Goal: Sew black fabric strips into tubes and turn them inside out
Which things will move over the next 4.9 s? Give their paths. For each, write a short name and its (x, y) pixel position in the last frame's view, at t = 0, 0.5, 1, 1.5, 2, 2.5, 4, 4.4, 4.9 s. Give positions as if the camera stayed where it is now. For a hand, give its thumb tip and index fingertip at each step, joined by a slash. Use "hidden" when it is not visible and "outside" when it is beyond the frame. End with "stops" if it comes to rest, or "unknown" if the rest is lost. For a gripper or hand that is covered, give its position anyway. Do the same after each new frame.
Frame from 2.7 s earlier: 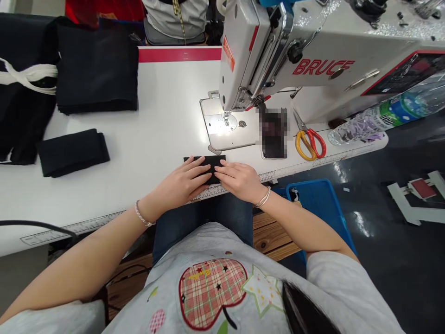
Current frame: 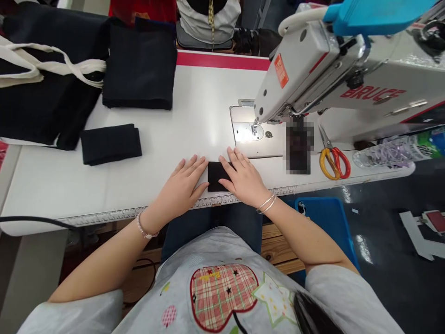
left hand: (207, 183)/(210, 162) (210, 186)/(218, 163) (210, 186)/(217, 164) (206, 188)/(217, 166) (201, 194)/(213, 181) (218, 190)/(226, 182) (232, 190)/(238, 175) (232, 189)/(239, 174) (230, 180)/(235, 166)

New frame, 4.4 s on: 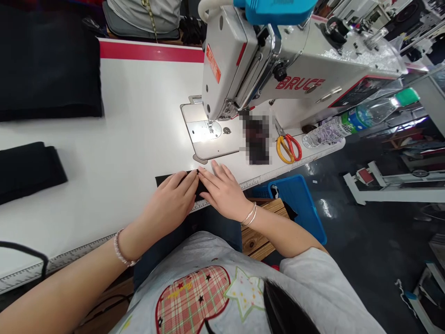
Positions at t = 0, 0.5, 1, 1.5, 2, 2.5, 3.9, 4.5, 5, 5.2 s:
folded black fabric strip: (181, 187) (179, 182) (180, 180) (179, 181) (180, 180) (175, 181) (176, 186) stops
left hand: (195, 195)/(201, 177) (191, 186)/(195, 170) (191, 186)/(200, 167) (191, 186)/(202, 169) (192, 190)/(196, 185) (186, 226)/(191, 219) (153, 197)/(156, 191) (155, 195)/(148, 192) (180, 213)/(172, 181) (190, 221)/(173, 185)
right hand: (201, 193)/(196, 174) (195, 195)/(194, 171) (202, 198)/(198, 174) (205, 200)/(200, 185) (202, 200)/(197, 181) (185, 196)/(172, 185) (183, 200)/(176, 196) (180, 201)/(174, 197) (176, 202)/(173, 196) (177, 204)/(174, 195)

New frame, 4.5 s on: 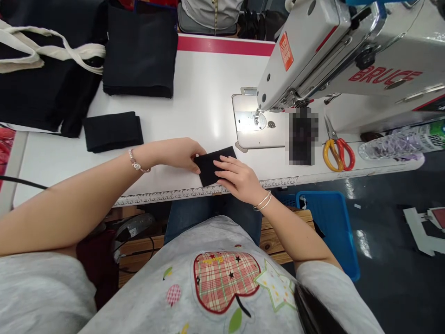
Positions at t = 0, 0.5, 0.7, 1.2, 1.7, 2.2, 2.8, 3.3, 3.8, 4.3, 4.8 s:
left hand: (200, 170)/(195, 166) (218, 190)/(217, 161) (224, 200)/(216, 165) (210, 172)/(220, 156) (208, 173)/(212, 147) (203, 181)/(213, 159) (203, 180)/(211, 159) (201, 185)/(214, 170) (201, 187)/(211, 171) (209, 173)/(209, 167) (207, 184)/(213, 169)
right hand: (219, 180)/(215, 176) (217, 180)/(213, 174) (216, 182)/(214, 174) (216, 179)/(211, 175) (213, 166)/(211, 157) (211, 169)/(209, 153) (212, 170)/(207, 153) (211, 170)/(207, 154) (211, 170)/(208, 154) (210, 170)/(208, 154) (212, 181)/(211, 162)

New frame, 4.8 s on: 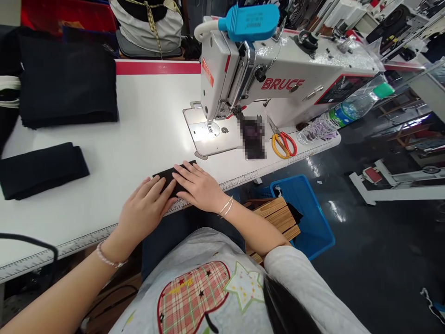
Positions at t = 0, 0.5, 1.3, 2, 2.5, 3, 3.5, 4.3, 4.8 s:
left hand: (173, 198)/(175, 181) (180, 197)/(186, 192) (188, 193)/(185, 195) (191, 187)/(193, 169) (192, 189)/(195, 169) (191, 189)/(197, 171) (190, 189)/(199, 173) (191, 189)/(195, 168) (190, 189)/(194, 168)
right hand: (178, 193)/(173, 176) (187, 191)/(184, 187) (195, 187)/(190, 186) (196, 180)/(190, 168) (197, 182)/(193, 171) (202, 187)/(194, 186) (202, 196)/(197, 186) (194, 195)/(193, 176) (191, 183)/(192, 172)

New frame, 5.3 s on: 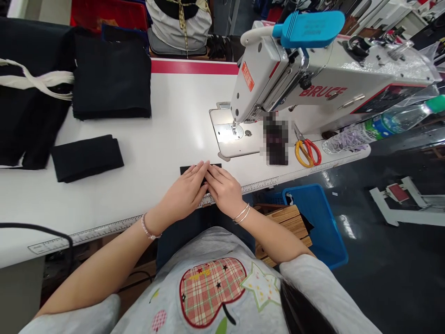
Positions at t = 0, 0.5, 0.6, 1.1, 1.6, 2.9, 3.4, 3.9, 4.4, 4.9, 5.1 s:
folded black fabric strip: (202, 178) (205, 175) (204, 175) (199, 179) (191, 180) (179, 190) (167, 195) (101, 200) outside outside outside
left hand: (206, 185)/(210, 163) (201, 186)/(202, 166) (201, 185)/(202, 166) (193, 194)/(198, 179) (192, 187)/(196, 180) (175, 192)/(179, 186) (174, 197)/(177, 189) (138, 186)/(134, 168) (34, 157)/(17, 141) (38, 162)/(31, 151) (46, 161)/(42, 151)
right hand: (207, 182)/(201, 170) (205, 183)/(200, 172) (205, 183)/(201, 171) (200, 186)/(201, 172) (200, 186)/(200, 171) (220, 171)/(223, 172) (202, 176)/(213, 176) unknown

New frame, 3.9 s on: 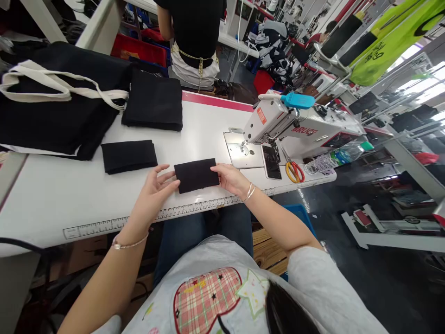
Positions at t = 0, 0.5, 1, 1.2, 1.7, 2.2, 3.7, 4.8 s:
folded black fabric strip: (197, 174) (109, 143) (106, 143) (110, 145) (107, 145) (112, 147) (209, 148) (209, 148)
black fabric sheet: (154, 101) (154, 101) (154, 101) (154, 101) (154, 101) (154, 101) (160, 100) (211, 183)
left hand: (181, 180)/(172, 168) (112, 148)/(98, 135) (106, 153)/(99, 144) (109, 153)/(104, 145) (112, 154)/(124, 143) (125, 165)/(137, 156) (192, 120)/(180, 123) (244, 199)/(239, 202)

